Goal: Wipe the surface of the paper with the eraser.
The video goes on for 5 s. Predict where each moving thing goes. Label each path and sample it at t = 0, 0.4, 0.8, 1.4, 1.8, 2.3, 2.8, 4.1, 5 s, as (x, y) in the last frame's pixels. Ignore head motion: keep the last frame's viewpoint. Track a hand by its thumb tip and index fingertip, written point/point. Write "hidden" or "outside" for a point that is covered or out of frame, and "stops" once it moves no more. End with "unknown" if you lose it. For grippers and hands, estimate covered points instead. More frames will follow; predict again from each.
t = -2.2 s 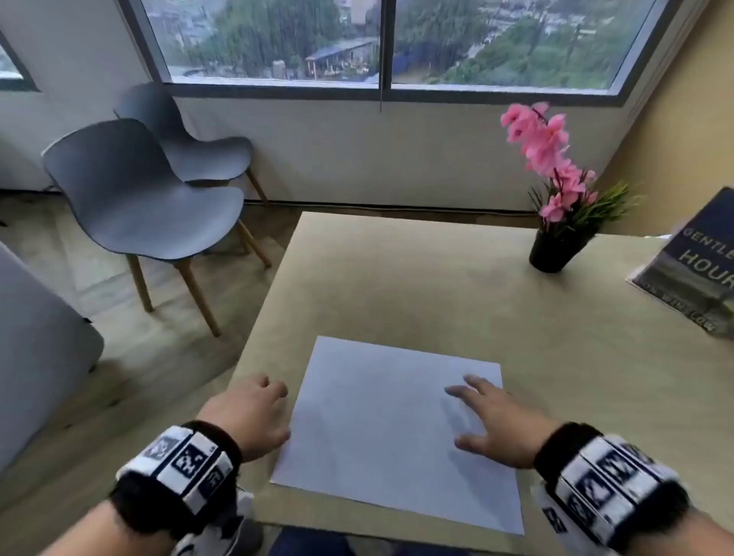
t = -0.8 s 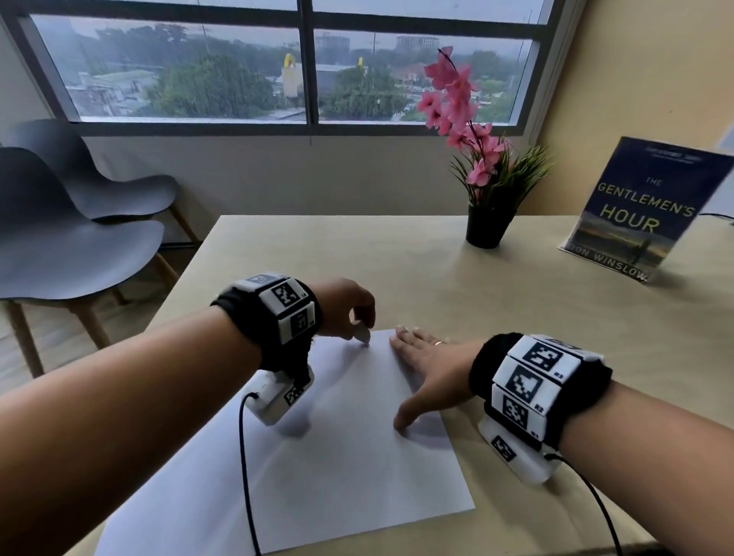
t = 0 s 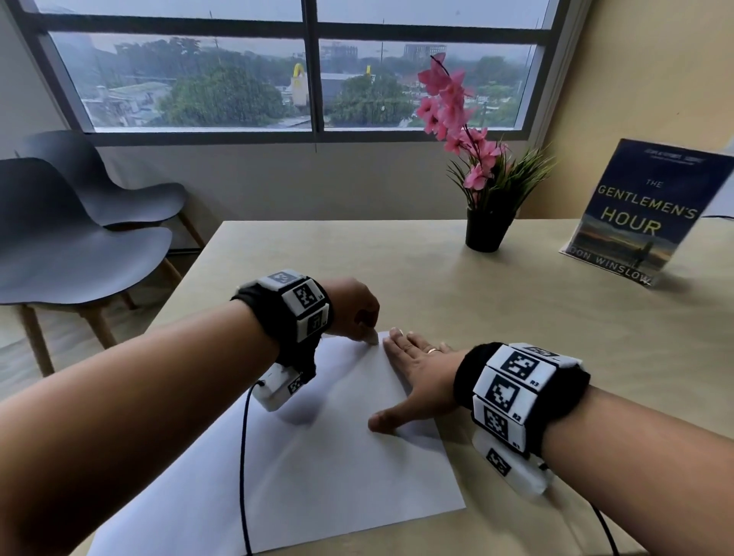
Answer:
white sheet of paper: (304, 426) (303, 427) (299, 427) (295, 417) (290, 402) stops
small white eraser: (372, 338) (361, 335) (358, 345) (344, 345) (353, 349) (368, 349) (366, 351) (357, 364) (357, 367)
left hand: (378, 338)/(371, 326) (365, 335)/(358, 329) (361, 342)/(353, 340) (348, 342)/(333, 340) (360, 343)/(349, 339) (376, 342)/(364, 336) (374, 344)/(362, 342) (365, 358)/(349, 354) (364, 363)/(349, 359)

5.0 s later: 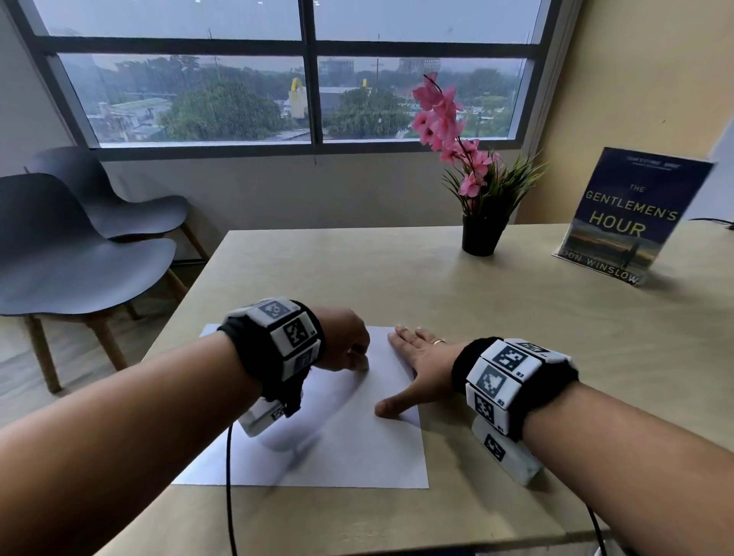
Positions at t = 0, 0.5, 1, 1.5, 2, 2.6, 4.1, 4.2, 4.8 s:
white sheet of paper: (299, 400) (300, 400) (299, 399) (297, 398) (307, 377) (308, 375) (306, 370) (309, 361) (310, 359)
small white eraser: (361, 365) (358, 387) (341, 373) (343, 388) (350, 366) (365, 356) (345, 384) (336, 369) (352, 361)
left hand: (368, 361)/(353, 358) (361, 381)/(350, 377) (346, 368)/(332, 365) (345, 380)/(331, 378) (359, 360)/(346, 352) (374, 349)/(355, 342) (351, 376)/(332, 370) (345, 364)/(325, 359) (362, 355)/(342, 350)

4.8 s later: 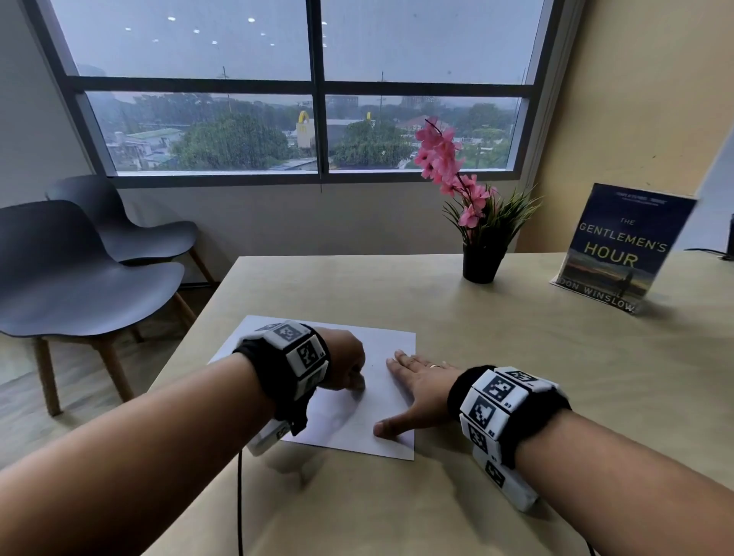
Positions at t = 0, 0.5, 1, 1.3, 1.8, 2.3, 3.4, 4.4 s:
white sheet of paper: (317, 383) (317, 383) (317, 384) (316, 384) (317, 383) (328, 371) stops
small white eraser: (357, 385) (372, 403) (352, 394) (343, 396) (340, 415) (355, 386) (362, 406) (361, 403)
left hand: (367, 379)/(348, 374) (381, 395)/(363, 386) (361, 388)/(343, 383) (352, 391)/(334, 385) (345, 406)/(324, 406) (365, 383)/(351, 374) (371, 400)/(359, 393) (371, 401)/(358, 393)

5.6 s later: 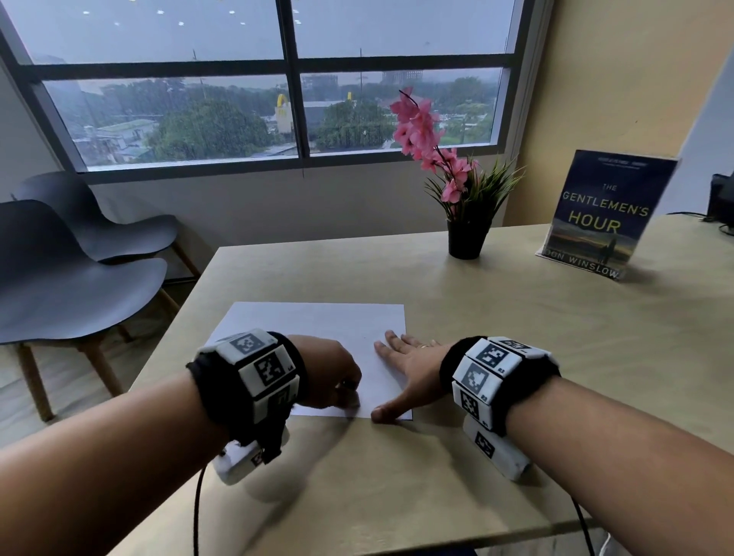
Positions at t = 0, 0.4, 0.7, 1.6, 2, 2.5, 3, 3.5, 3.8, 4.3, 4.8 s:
white sheet of paper: (312, 357) (313, 356) (313, 356) (313, 356) (310, 362) (319, 438) (319, 430) stops
small white eraser: (351, 402) (350, 397) (363, 392) (352, 394) (322, 365) (303, 392) (339, 351) (339, 362) (332, 364) (317, 367) (322, 384)
left hand: (362, 398)/(345, 394) (361, 394)/(346, 388) (375, 392)/(361, 385) (365, 392)/(351, 386) (330, 365)/(313, 360) (307, 392)/(297, 382) (344, 348)/(335, 340) (346, 353)/(338, 350) (339, 357)/(329, 355) (326, 362)/(311, 357) (327, 375)/(312, 373)
right hand: (372, 414)/(377, 338) (371, 416)/(378, 337) (372, 416)/(377, 337) (371, 416)/(378, 337) (377, 421)/(376, 340) (375, 396)/(374, 352) (350, 402)/(360, 341) (351, 403)/(360, 342) (350, 403)/(361, 341) (350, 402)/(361, 339) (350, 403)/(355, 345)

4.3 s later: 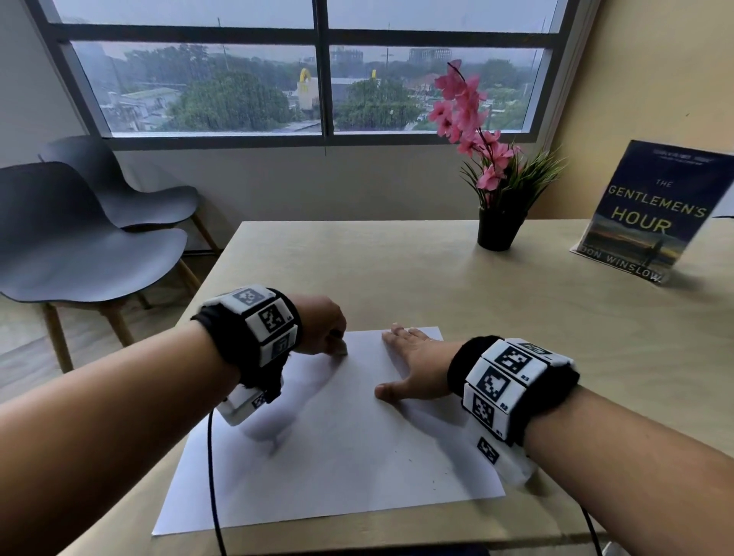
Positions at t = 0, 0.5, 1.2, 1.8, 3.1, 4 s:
white sheet of paper: (339, 415) (339, 414) (339, 412) (340, 412) (340, 412) (350, 376)
small white eraser: (339, 351) (344, 368) (354, 361) (357, 370) (336, 392) (366, 359)
left hand: (349, 347)/(333, 340) (350, 360)/(334, 356) (363, 354)/(348, 347) (365, 363)/(350, 356) (342, 384)/(330, 379) (373, 350)/(365, 343)

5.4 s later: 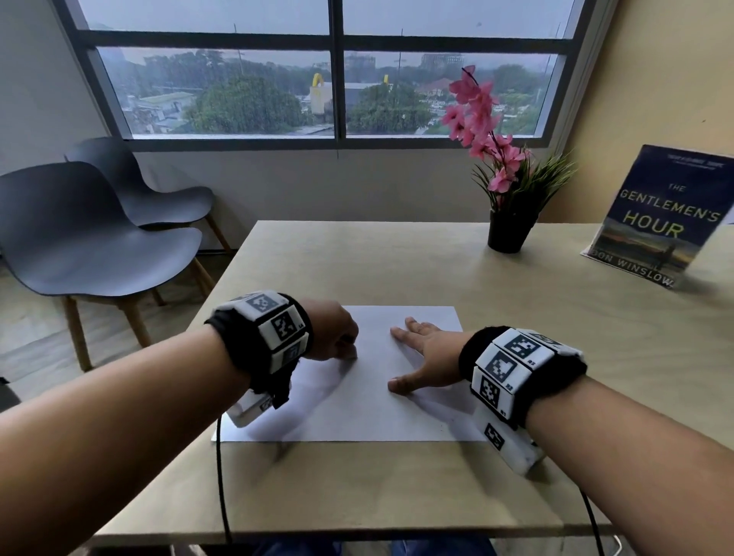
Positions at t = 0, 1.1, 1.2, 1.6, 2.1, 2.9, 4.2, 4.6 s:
small white eraser: (349, 354) (369, 376) (359, 364) (353, 366) (346, 389) (361, 372) (345, 388) (351, 403)
left hand: (357, 349)/(345, 343) (378, 366)/(365, 360) (372, 356)/(357, 351) (363, 358)/(349, 354) (354, 381)/(337, 376) (371, 368)/(354, 362) (353, 380)/(335, 378) (360, 391)/(341, 387)

